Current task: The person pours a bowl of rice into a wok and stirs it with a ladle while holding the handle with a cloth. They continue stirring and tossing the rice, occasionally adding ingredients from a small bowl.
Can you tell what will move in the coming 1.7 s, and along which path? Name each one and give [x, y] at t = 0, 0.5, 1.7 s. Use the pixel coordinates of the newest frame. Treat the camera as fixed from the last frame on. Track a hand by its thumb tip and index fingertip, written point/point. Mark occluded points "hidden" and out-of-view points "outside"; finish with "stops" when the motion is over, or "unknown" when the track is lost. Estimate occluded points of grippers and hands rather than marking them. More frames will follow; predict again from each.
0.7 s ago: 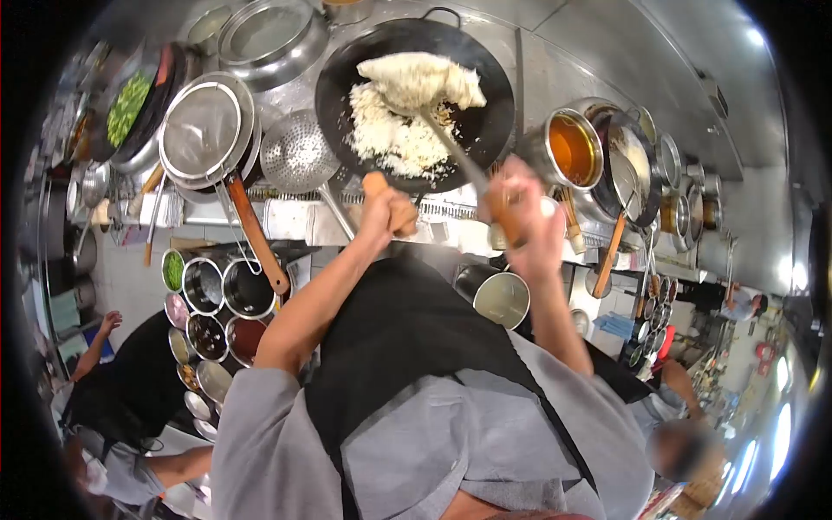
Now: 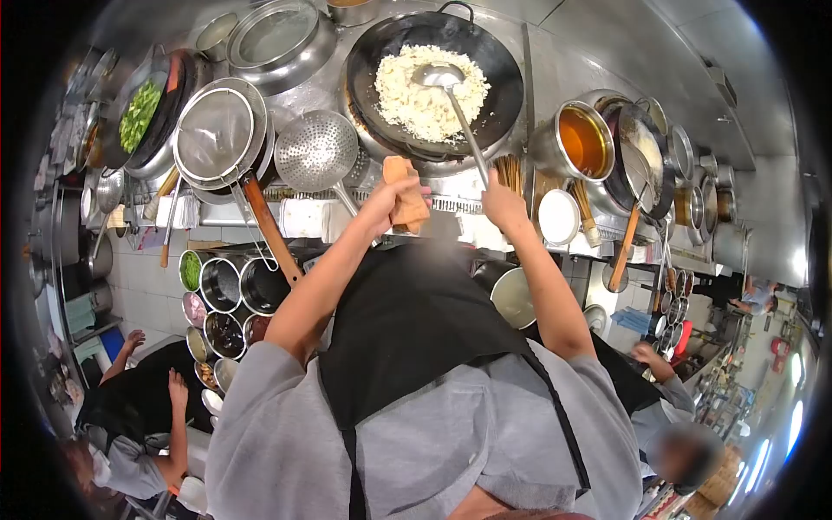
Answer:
long metal ladle: [464, 127] [457, 134] [510, 189]
orange cloth: [406, 194] [414, 210] [432, 166]
left hand: [416, 175]/[417, 176] [387, 184]/[403, 181] [431, 178]/[425, 153]
right hand: [485, 190]/[496, 173] [438, 215]/[442, 211] [565, 257]/[559, 255]

